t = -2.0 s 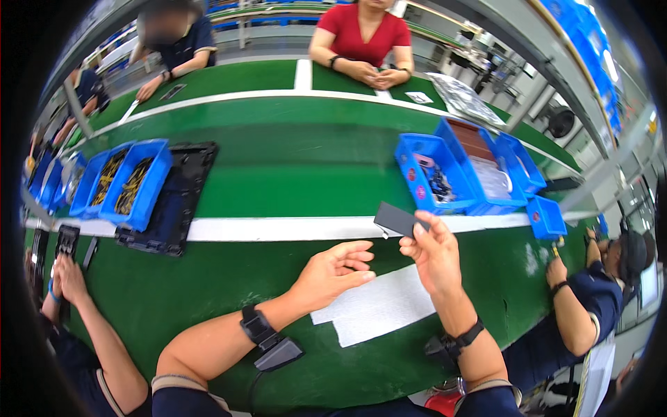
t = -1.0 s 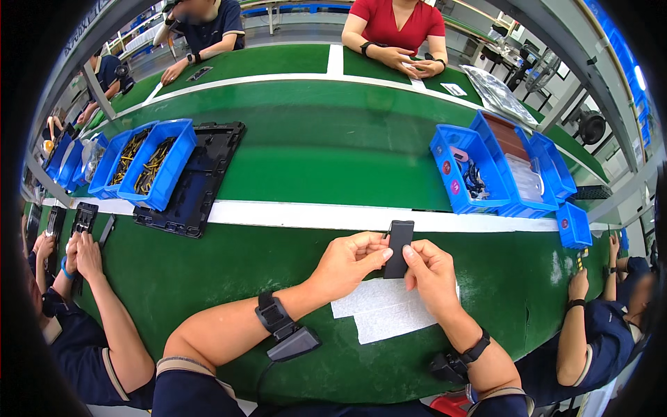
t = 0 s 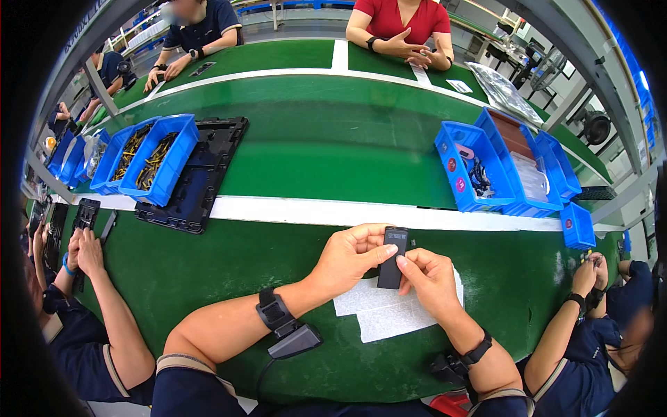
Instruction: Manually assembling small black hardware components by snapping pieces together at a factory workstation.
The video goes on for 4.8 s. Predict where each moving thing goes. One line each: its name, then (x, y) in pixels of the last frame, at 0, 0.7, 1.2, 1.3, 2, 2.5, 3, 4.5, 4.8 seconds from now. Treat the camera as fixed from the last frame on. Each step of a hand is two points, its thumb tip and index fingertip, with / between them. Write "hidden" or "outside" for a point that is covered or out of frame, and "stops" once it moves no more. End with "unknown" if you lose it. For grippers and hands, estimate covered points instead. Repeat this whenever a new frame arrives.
flat black phone battery: (393, 257) (396, 277) (398, 280) (398, 281) (400, 282) (398, 282) (400, 281) (394, 264) (392, 260)
left hand: (392, 248)/(396, 230) (399, 274)/(406, 249) (402, 279)/(410, 251) (402, 279)/(409, 252) (400, 277)/(405, 249) (400, 275)/(408, 251) (400, 266)/(407, 251) (384, 246)/(396, 229) (393, 253)/(399, 244)
right hand: (400, 258)/(397, 267) (418, 255)/(422, 250) (420, 260)/(424, 256) (420, 260)/(423, 257) (425, 255)/(427, 254) (425, 261)/(427, 258) (422, 258)/(416, 258) (395, 272)/(400, 272) (397, 263)/(396, 267)

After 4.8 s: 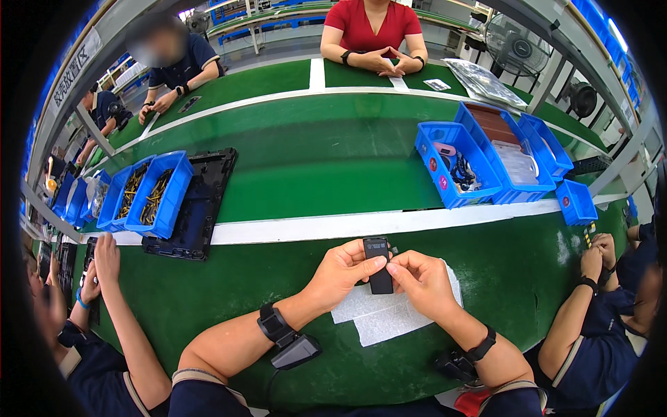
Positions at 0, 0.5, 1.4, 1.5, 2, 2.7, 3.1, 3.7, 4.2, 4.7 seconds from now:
flat black phone battery: (378, 265) (379, 267) (382, 273) (382, 273) (381, 275) (382, 272) (284, 276) (209, 288) stops
left hand: (381, 258)/(387, 249) (385, 261)/(391, 252) (389, 270)/(393, 260) (389, 270)/(393, 260) (390, 269)/(391, 262) (389, 264)/(389, 257) (290, 247)/(296, 232) (386, 286)/(386, 260) (414, 254)/(416, 252) (419, 259)/(411, 260)
right hand: (388, 267)/(388, 271) (401, 257)/(398, 256) (399, 261)/(399, 258) (400, 261)/(400, 258) (397, 264)/(399, 260) (397, 261)/(400, 258) (387, 260)/(386, 259) (390, 258)/(390, 260) (411, 249)/(405, 257) (415, 257)/(413, 264)

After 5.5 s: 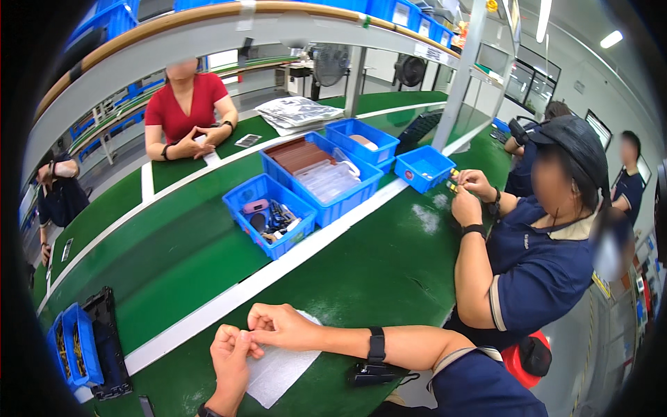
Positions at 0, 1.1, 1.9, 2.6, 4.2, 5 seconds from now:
right hand: (250, 336)/(257, 329) (247, 337)/(261, 334) (250, 334)/(261, 334) (251, 332)/(261, 334) (252, 332)/(260, 333) (340, 209)/(344, 211)

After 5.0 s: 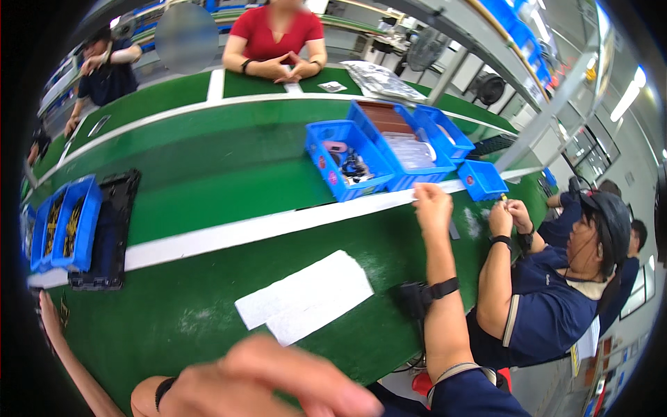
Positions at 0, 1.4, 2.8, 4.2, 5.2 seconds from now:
flat black phone battery: (453, 229) (308, 268) (309, 269) (319, 287) (320, 292)
right hand: (416, 185)/(416, 189) (310, 258)/(309, 255) (317, 255)/(313, 245) (332, 258)/(330, 253) (332, 262)/(329, 256)

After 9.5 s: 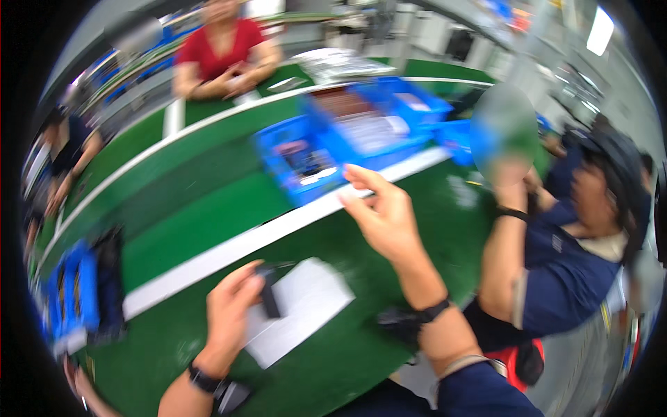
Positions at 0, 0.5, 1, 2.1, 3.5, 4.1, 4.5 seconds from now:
flat black phone battery: (269, 292) (342, 269) (397, 248) (402, 240) (317, 278) (325, 285) (311, 282)
left hand: (258, 280)/(257, 263) (342, 249)/(340, 239) (403, 237)/(397, 225) (404, 241)/(401, 231) (314, 257)/(320, 249) (328, 267)/(329, 249) (309, 269)/(307, 256)
right hand: (341, 196)/(349, 171) (496, 226)/(508, 214) (436, 239)/(433, 219) (403, 256)/(412, 224) (331, 247)/(327, 251) (344, 248)/(337, 247) (326, 261)/(328, 259)

